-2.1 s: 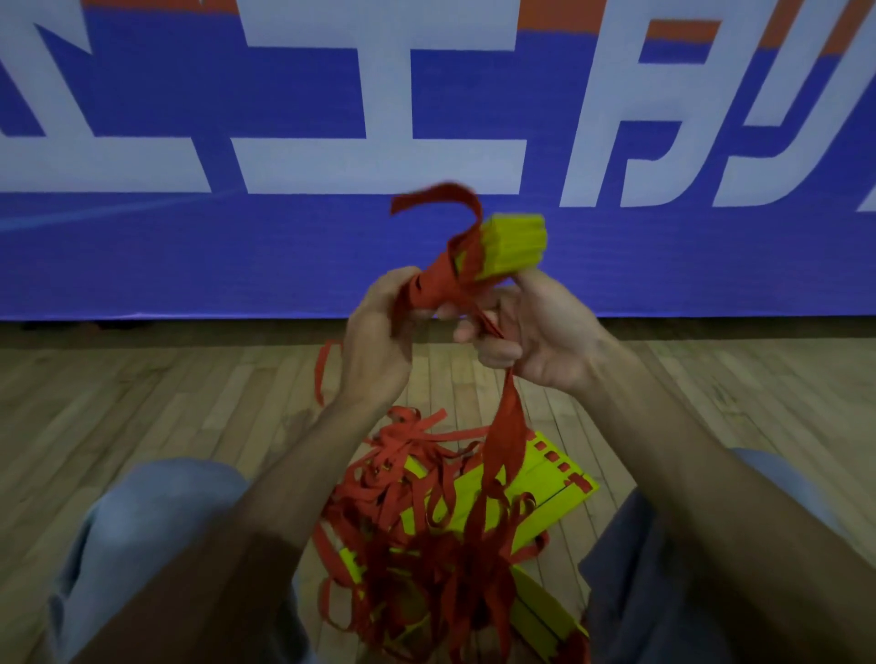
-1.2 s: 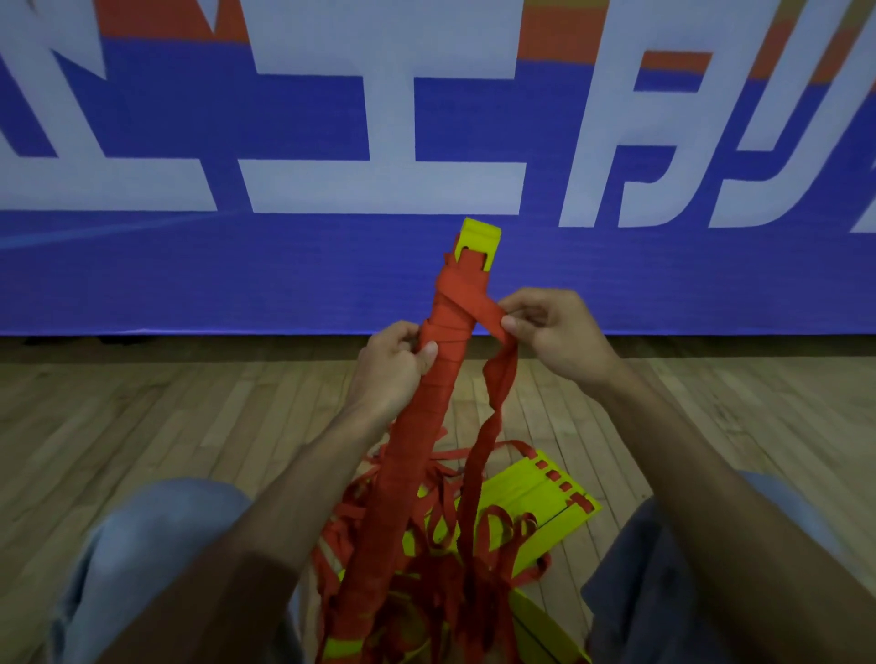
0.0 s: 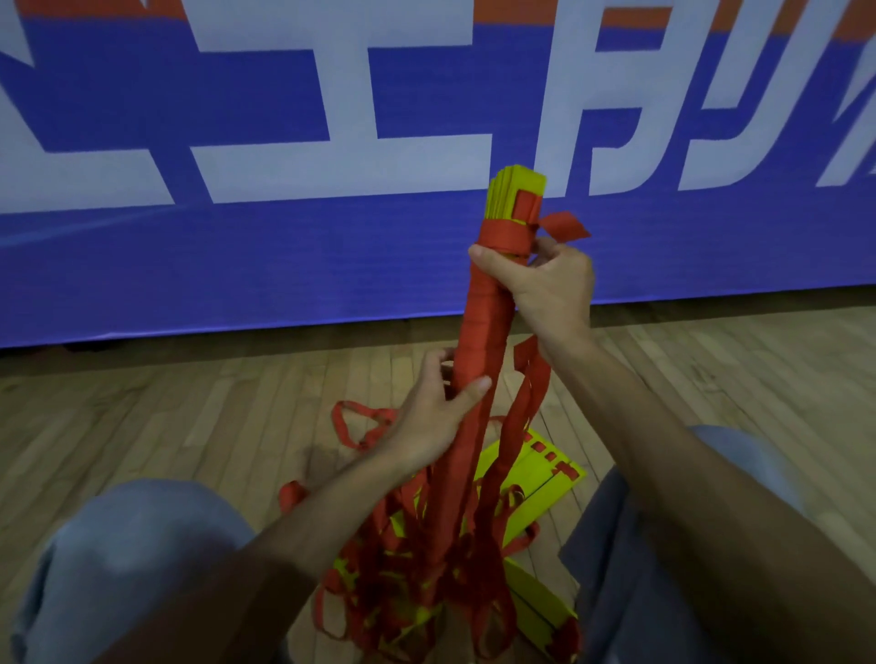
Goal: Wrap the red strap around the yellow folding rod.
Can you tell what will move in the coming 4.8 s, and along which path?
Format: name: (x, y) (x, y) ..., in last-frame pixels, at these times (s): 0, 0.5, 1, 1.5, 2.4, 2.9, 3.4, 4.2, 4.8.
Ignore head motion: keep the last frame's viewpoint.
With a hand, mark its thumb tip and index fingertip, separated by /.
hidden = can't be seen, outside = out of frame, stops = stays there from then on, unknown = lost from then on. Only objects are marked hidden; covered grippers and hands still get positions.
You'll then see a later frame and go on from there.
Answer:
yellow folding rod wrapped in red: (474, 376) (448, 382) (453, 378) (460, 378) (436, 392) (470, 385) (450, 403) (477, 386) (467, 372)
red strap: (528, 390) (530, 393) (503, 397) (521, 397) (542, 381) (504, 377) (520, 400) (519, 326) (515, 399)
left hand: (486, 373)/(469, 351) (440, 341)/(466, 344) (447, 358)/(487, 349) (480, 358)/(464, 350) (439, 334)/(456, 347) (460, 351)/(494, 360) (466, 343)/(458, 360) (468, 330)/(497, 355) (485, 357)/(465, 348)
right hand: (472, 242)/(501, 263) (479, 230)/(485, 211) (460, 250)/(469, 260) (448, 254)/(475, 278) (486, 251)/(504, 296) (463, 253)/(477, 267) (457, 253)/(499, 294) (472, 246)/(472, 260) (467, 241)/(492, 261)

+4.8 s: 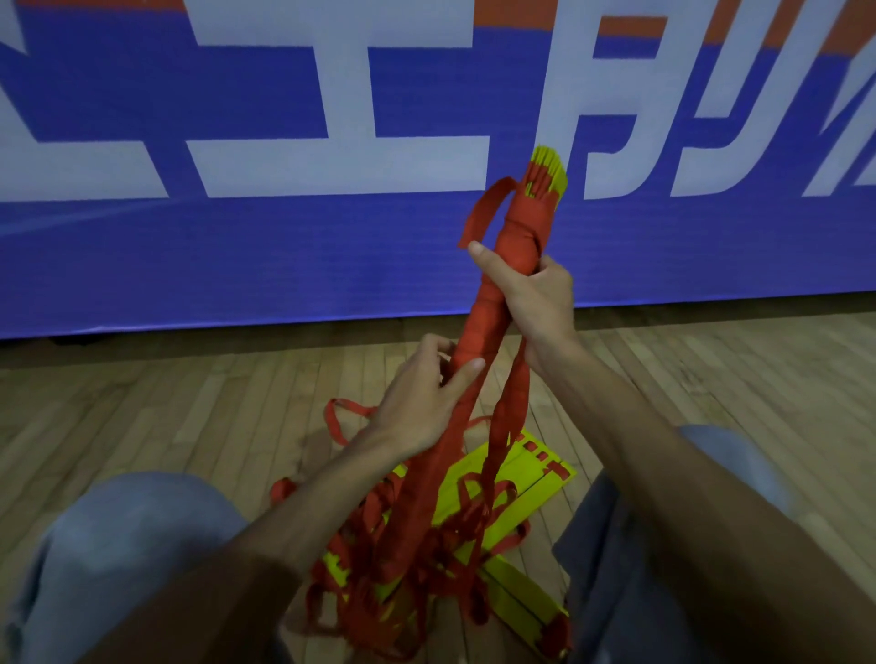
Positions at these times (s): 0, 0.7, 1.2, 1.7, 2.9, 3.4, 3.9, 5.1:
yellow folding rod wrapped in red: (465, 370) (455, 372) (473, 351) (480, 347) (477, 347) (444, 395) (445, 385) (454, 366)
red strap: (512, 397) (508, 371) (499, 371) (514, 386) (518, 395) (519, 412) (508, 392) (509, 394)
left hand: (483, 354)/(464, 346) (448, 323)/(479, 344) (458, 336)/(483, 353) (478, 373)/(475, 356) (456, 330)/(482, 351) (448, 351)/(452, 356) (442, 334)/(467, 350) (460, 372)/(449, 352)
right hand: (468, 240)/(491, 260) (485, 247)/(477, 246) (459, 262)/(483, 262) (470, 245)/(518, 257) (473, 240)/(500, 260) (458, 276)/(495, 290) (463, 269)/(470, 286) (468, 257)/(480, 296)

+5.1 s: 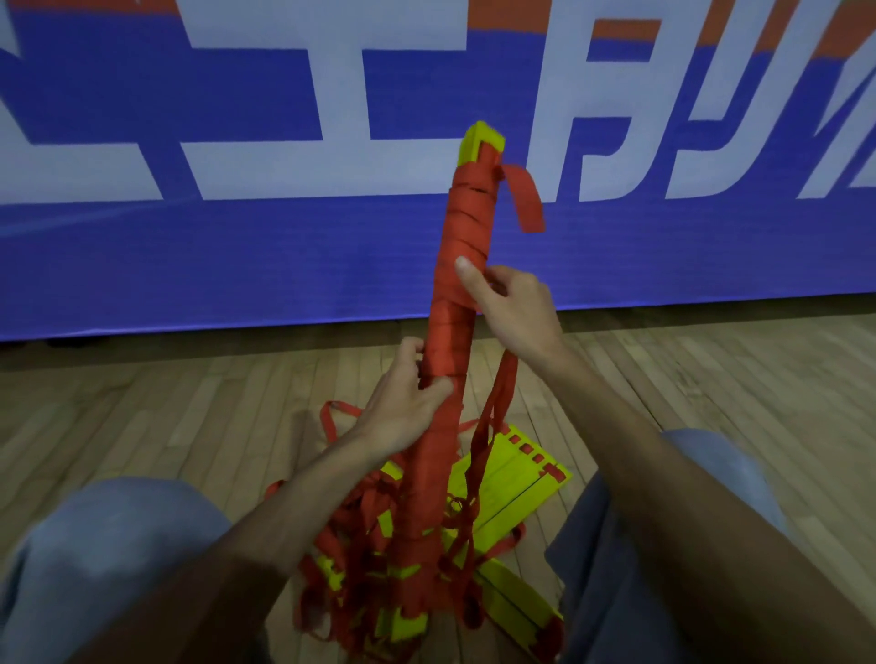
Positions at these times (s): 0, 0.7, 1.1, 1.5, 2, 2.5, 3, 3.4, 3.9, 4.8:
yellow folding rod wrapped in red: (445, 370) (439, 365) (444, 380) (470, 341) (445, 382) (439, 385) (473, 339) (473, 336) (444, 317) (472, 302)
red strap: (500, 397) (499, 385) (496, 405) (502, 401) (501, 415) (493, 400) (499, 340) (501, 413) (507, 398) (490, 384)
left hand: (451, 375)/(441, 356) (434, 351)/(456, 335) (441, 362)/(468, 364) (476, 356)/(455, 348) (449, 363)/(445, 362) (434, 344)/(465, 347) (450, 358)/(481, 357) (490, 386)/(456, 351) (427, 354)/(437, 331) (457, 343)/(468, 341)
right hand: (459, 260)/(471, 299) (469, 254)/(469, 308) (449, 257)/(455, 298) (470, 249)/(482, 273) (444, 285)/(468, 297) (456, 264)/(458, 267) (448, 274)/(463, 270) (454, 257)/(484, 275) (455, 265)/(475, 277) (439, 267)/(468, 270)

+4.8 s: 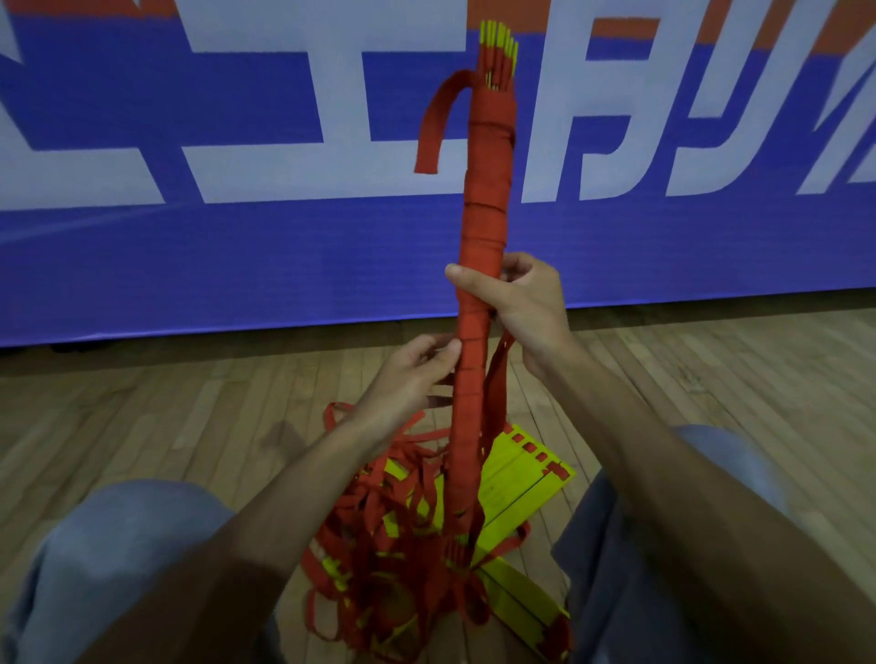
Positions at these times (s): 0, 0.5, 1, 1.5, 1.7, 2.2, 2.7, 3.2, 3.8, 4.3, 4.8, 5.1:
yellow folding rod wrapped in red: (476, 301) (472, 318) (468, 367) (476, 322) (479, 308) (461, 296) (459, 334) (474, 311) (459, 314) (475, 312) (478, 301) (464, 303)
red strap: (495, 383) (503, 386) (506, 332) (505, 402) (508, 402) (523, 395) (506, 381) (510, 392) (517, 387) (505, 379) (496, 416) (491, 402)
left hand: (462, 343)/(473, 341) (462, 361)/(460, 333) (453, 356)/(478, 344) (484, 376)/(481, 341) (489, 386)/(461, 343) (463, 365)/(466, 337) (461, 356)/(486, 346) (498, 383)/(459, 340) (464, 382)/(475, 353) (475, 374)/(485, 350) (480, 397)/(450, 335) (461, 377)/(444, 324)
right hand: (444, 267)/(472, 269) (458, 261)/(491, 259) (472, 260)/(457, 265) (464, 268)/(479, 269) (451, 270)/(483, 265) (457, 259)/(475, 238) (465, 260)/(458, 270) (459, 265)/(475, 282) (454, 270)/(474, 250) (449, 275)/(467, 281) (456, 267)/(475, 289) (466, 253)/(470, 272)

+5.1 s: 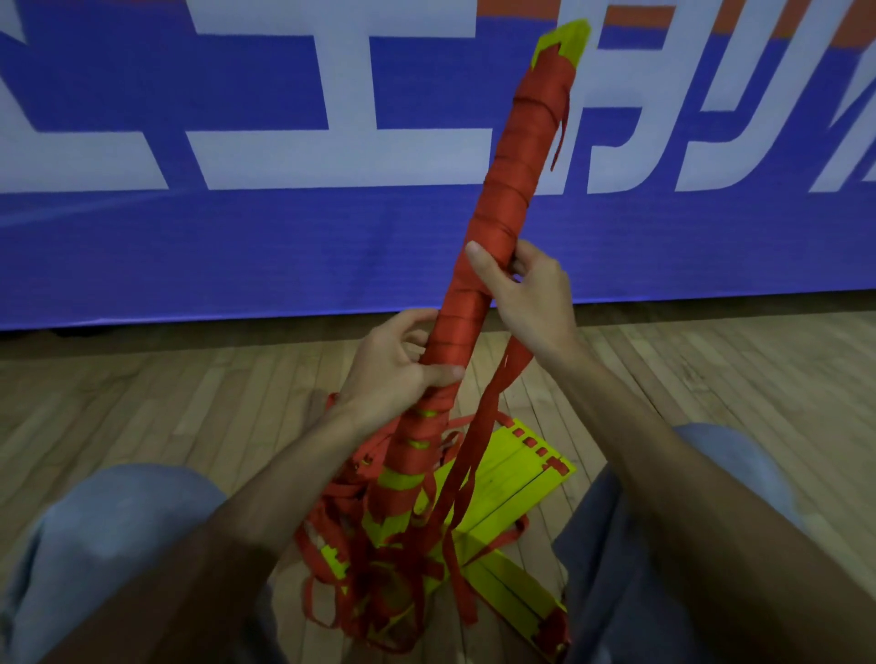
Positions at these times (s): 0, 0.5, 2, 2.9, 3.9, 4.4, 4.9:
yellow folding rod wrapped in red: (468, 294) (449, 301) (425, 305) (441, 309) (475, 278) (482, 274) (459, 264)
red strap: (493, 394) (493, 355) (476, 386) (494, 383) (505, 351) (486, 410) (491, 394)
left hand: (464, 369)/(448, 315) (446, 341)/(478, 332) (440, 365)/(423, 337) (446, 367)/(435, 338) (451, 361)/(472, 340) (488, 376)/(457, 332) (452, 349)/(449, 301)
right hand: (471, 243)/(475, 263) (475, 240)/(459, 273) (450, 302)/(459, 321) (471, 306)/(468, 319) (448, 282)/(461, 268) (444, 267)/(469, 272) (459, 251)/(480, 231)

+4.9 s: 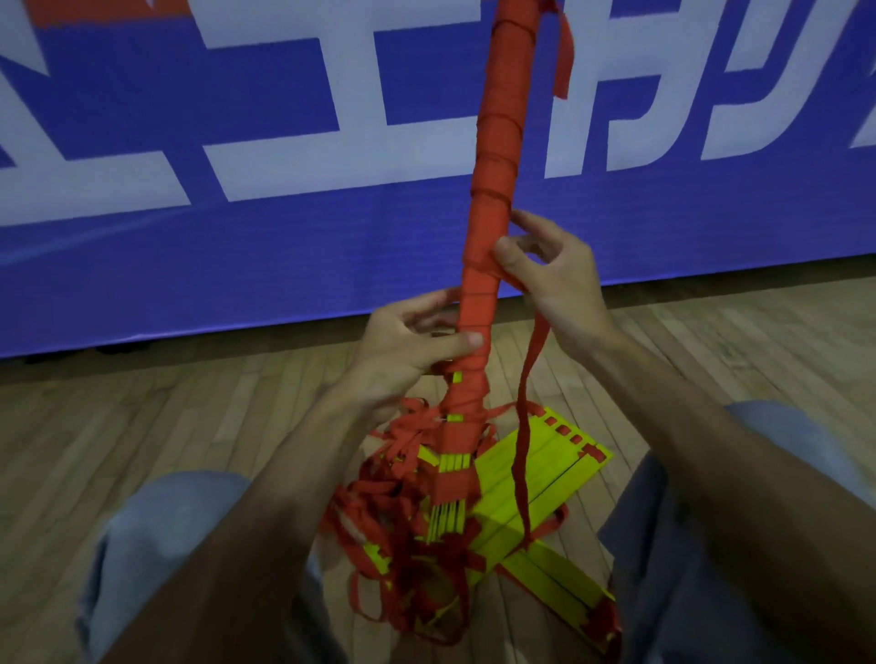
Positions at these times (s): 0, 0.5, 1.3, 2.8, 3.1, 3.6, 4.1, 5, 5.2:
yellow folding rod wrapped in red: (485, 253) (498, 253) (482, 246) (404, 361) (402, 347) (416, 346) (416, 352) (419, 306) (417, 291)
red strap: (526, 383) (533, 339) (536, 402) (471, 430) (493, 419) (493, 425) (488, 449) (486, 395) (491, 420)
left hand: (483, 340)/(477, 292) (471, 349)/(501, 331) (495, 372)/(491, 331) (397, 284)/(394, 296) (390, 271)/(388, 284) (388, 261)/(377, 275) (437, 303)/(371, 269) (390, 254)/(378, 235) (390, 258)/(376, 238)
right hand: (484, 239)/(503, 217) (463, 268)/(494, 261) (465, 262)/(504, 239) (387, 402)/(411, 350) (411, 387)/(431, 354) (408, 385)/(421, 375) (395, 388)/(441, 382) (412, 361)/(414, 351) (402, 355)/(425, 345)

